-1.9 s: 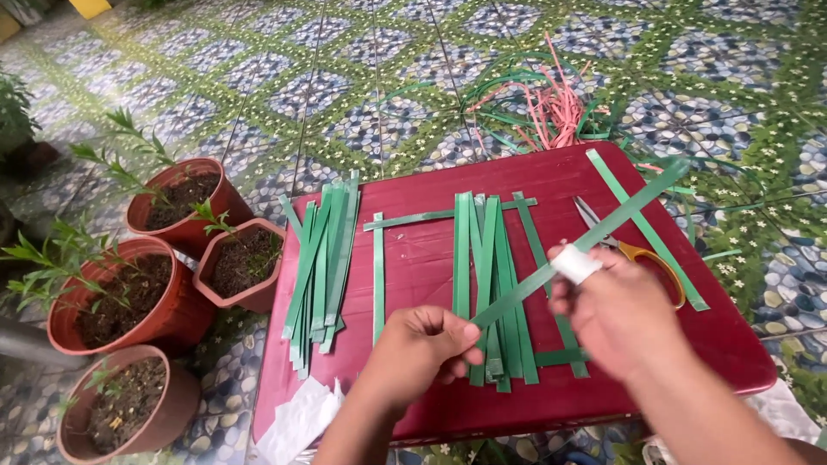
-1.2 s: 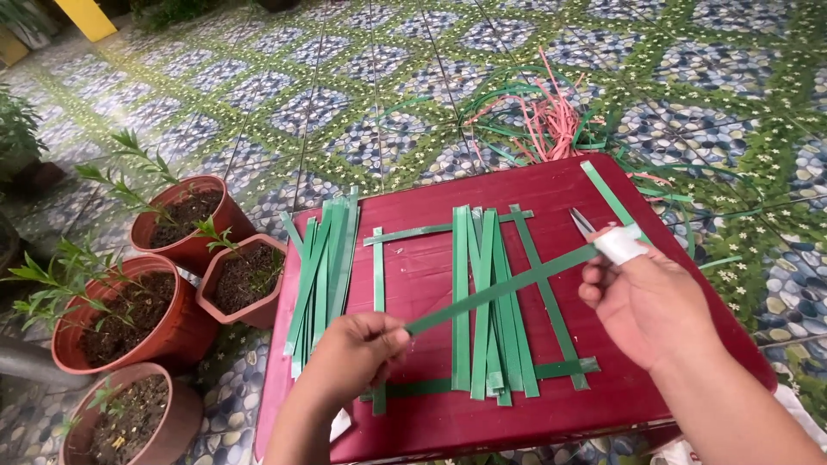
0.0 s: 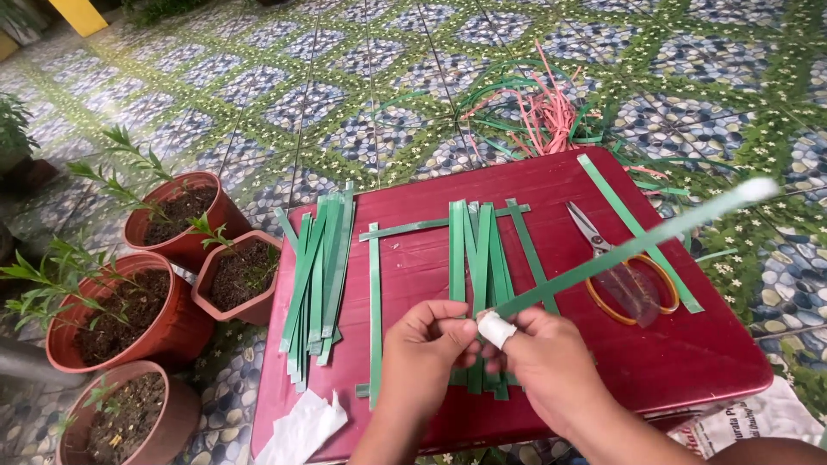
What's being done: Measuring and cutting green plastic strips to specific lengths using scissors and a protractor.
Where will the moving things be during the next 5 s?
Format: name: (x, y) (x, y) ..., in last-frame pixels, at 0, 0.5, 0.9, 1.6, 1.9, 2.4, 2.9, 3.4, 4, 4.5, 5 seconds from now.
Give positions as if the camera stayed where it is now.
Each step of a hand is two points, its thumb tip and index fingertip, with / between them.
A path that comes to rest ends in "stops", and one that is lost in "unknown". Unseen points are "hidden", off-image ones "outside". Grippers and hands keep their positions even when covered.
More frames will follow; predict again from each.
green plastic strip: (623, 252) (596, 256) (572, 260) (544, 272) (597, 288) (513, 275) (570, 233) (499, 247) (374, 289) (364, 292) (343, 327)
left hand: (475, 326)/(469, 313) (485, 336)/(480, 318) (444, 325)/(442, 305) (417, 325)/(417, 302) (456, 337)/(454, 311) (390, 322)/(389, 298) (486, 346)/(496, 343) (478, 319)/(469, 344) (430, 295)/(437, 305) (429, 292)/(434, 294) (463, 311)/(464, 317)
right hand: (477, 320)/(480, 334) (492, 321)/(489, 320) (549, 270)/(562, 266) (607, 245)/(611, 240) (489, 327)/(481, 317) (618, 224)/(612, 221) (509, 298)/(494, 294) (493, 336)/(498, 357) (484, 348)/(484, 367) (499, 333)/(485, 327) (499, 327)/(483, 308)

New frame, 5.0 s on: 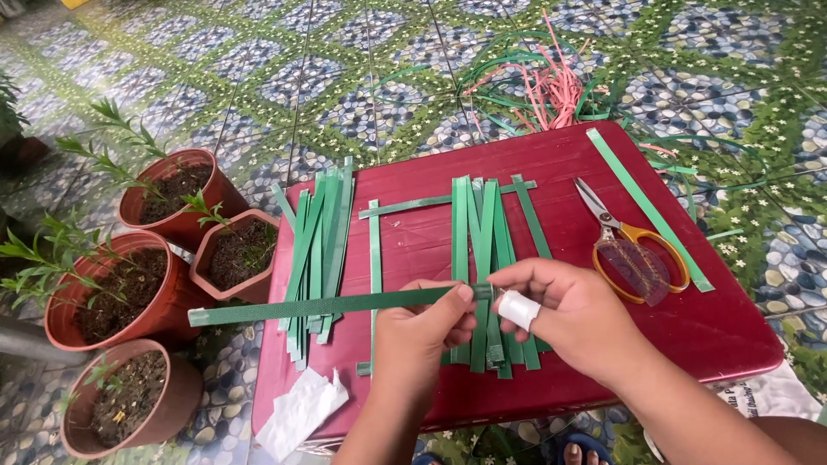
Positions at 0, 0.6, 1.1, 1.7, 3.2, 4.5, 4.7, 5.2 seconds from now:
green plastic strip: (342, 305) (344, 308) (341, 309) (340, 309) (331, 308) (299, 323) stops
yellow-handled scissors: (622, 238) (622, 238) (622, 238) (622, 238) (622, 238) (464, 338) stops
left hand: (468, 289)/(468, 295) (460, 285)/(463, 272) (456, 282)/(460, 273) (470, 291)/(464, 276) (455, 287)/(455, 309) (415, 270)/(432, 280) stops
right hand: (504, 305)/(487, 286) (501, 310)/(490, 278) (504, 313)/(489, 278) (519, 314)/(497, 286) (619, 265)/(648, 271) (474, 384)/(459, 363) (480, 395)/(463, 357) (483, 393)/(462, 351)

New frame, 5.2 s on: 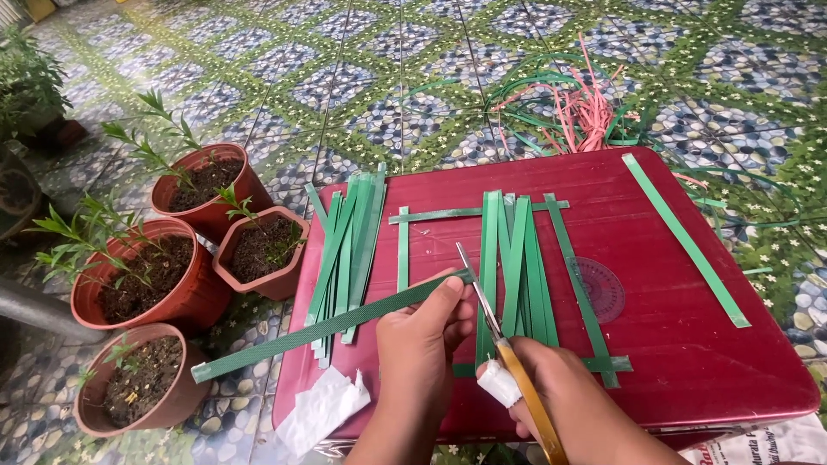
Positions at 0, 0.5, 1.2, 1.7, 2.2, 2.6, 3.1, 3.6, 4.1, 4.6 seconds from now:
green plastic strip: (336, 323) (338, 323) (520, 316) (544, 323) (555, 323) (566, 314) (570, 307) (479, 368) (397, 379) (394, 385)
yellow-handled scissors: (505, 347) (507, 347) (623, 261) (616, 260) (623, 251) (640, 244) (643, 242) (523, 328) (562, 338) (548, 343)
left hand: (457, 280)/(469, 294) (459, 284)/(469, 294) (557, 462)/outside (547, 416)/(540, 417) (487, 311)/(475, 310) (489, 323)/(489, 338) (523, 339)/(523, 366) (462, 278)/(488, 269) (474, 294)/(481, 312) (473, 298)/(482, 308)
right hand: (511, 408)/(489, 364) (520, 396)/(502, 381) (572, 305)/(577, 298) (562, 306)/(573, 297) (569, 305)/(581, 296) (581, 293)/(594, 284) (579, 285)/(597, 281) (507, 390)/(513, 366) (542, 377)/(547, 355) (556, 385)/(542, 359)

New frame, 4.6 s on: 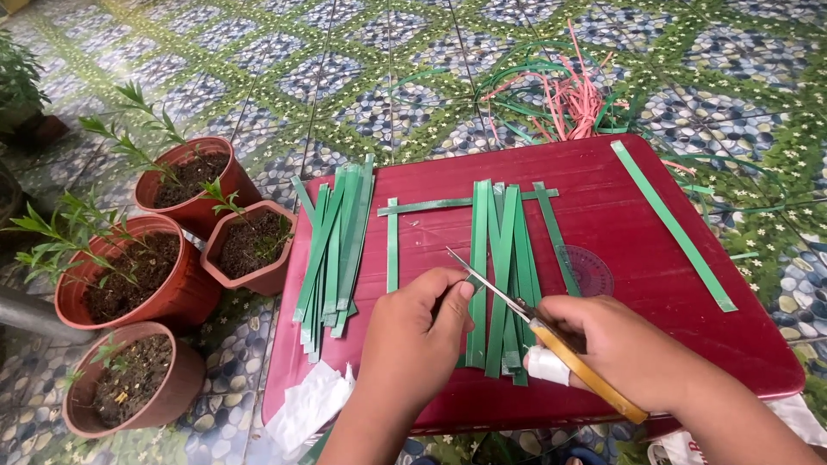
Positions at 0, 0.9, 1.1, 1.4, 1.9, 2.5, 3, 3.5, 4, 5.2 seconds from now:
green plastic strip: (385, 377) (386, 378) (386, 378) (386, 379) (384, 381) (395, 389) (362, 412) (403, 411) (387, 443) outside
yellow-handled scissors: (540, 331) (541, 332) (540, 331) (544, 334) (547, 338) (552, 343) (528, 372) (469, 451) outside outside
left hand: (463, 287)/(474, 297) (462, 288)/(472, 298) (461, 288)/(471, 295) (459, 288)/(469, 310) (459, 291)/(469, 314) (471, 302)/(481, 329) (451, 328)/(455, 351) (394, 417)/(395, 433) (378, 447)/(390, 456) outside
right hand: (548, 372)/(534, 347) (554, 379)/(543, 356) (555, 382)/(550, 358) (538, 376)/(550, 364) (547, 378)/(561, 372) (520, 388)/(519, 377) (534, 430)/(495, 343) outside outside/(396, 464) outside

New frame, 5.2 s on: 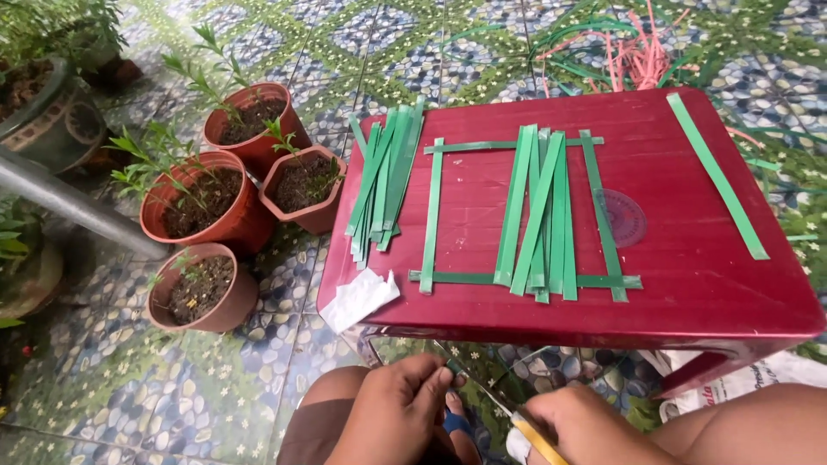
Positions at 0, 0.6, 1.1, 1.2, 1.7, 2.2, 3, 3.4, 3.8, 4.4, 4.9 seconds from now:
green plastic strip: (450, 375) (449, 374) (451, 378) (453, 380) (449, 388) (465, 358) (513, 374) (539, 373) (540, 373) (531, 378) (535, 378)
yellow-handled scissors: (516, 417) (513, 421) (511, 422) (511, 423) (545, 402) (573, 357) (536, 357) (543, 364) (543, 358) stops
left hand: (449, 369)/(456, 393) (446, 374)/(457, 393) (450, 378)/(461, 400) (453, 380)/(461, 403) (444, 389)/(456, 411) (460, 356)/(462, 386) (490, 285)/(489, 276) (497, 289)/(493, 287) (497, 291)/(486, 292) (500, 295)/(492, 291) (501, 295)/(495, 292)
right hand: (514, 451)/(544, 455) (518, 462)/(533, 463) (521, 455)/(539, 457) (513, 457)/(542, 454) (547, 444)/(543, 408) (564, 387)/(557, 389) (539, 392)/(529, 385) (536, 396)/(508, 351) (544, 369)/(528, 389) (542, 379)/(526, 375) (546, 371)/(553, 357)

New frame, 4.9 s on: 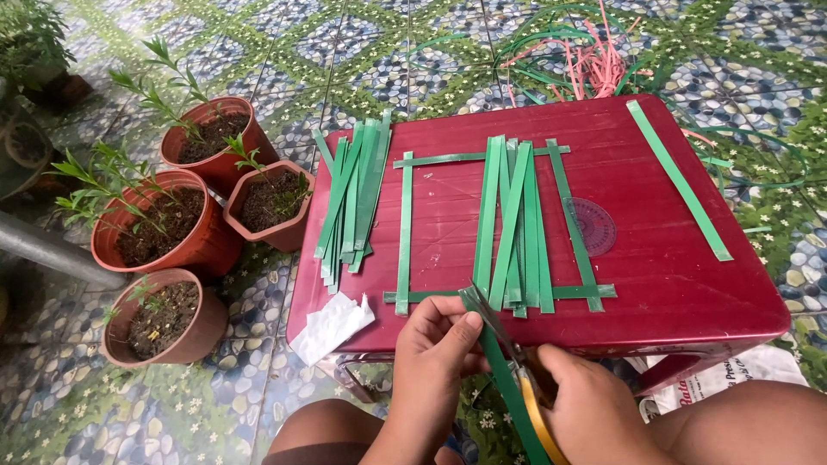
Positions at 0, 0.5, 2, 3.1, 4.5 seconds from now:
green plastic strip: (514, 403) (525, 408) (522, 411) (523, 411) (492, 403)
yellow-handled scissors: (522, 372) (530, 356) (527, 357) (527, 356) (558, 341)
left hand: (476, 317)/(469, 314) (491, 327)/(484, 322) (495, 329)/(490, 323) (496, 329)/(489, 325) (489, 324)/(486, 329)
right hand: (526, 391)/(532, 375) (530, 381)/(565, 373) (531, 384)/(559, 383) (524, 380)/(558, 387) (552, 357)/(591, 363)

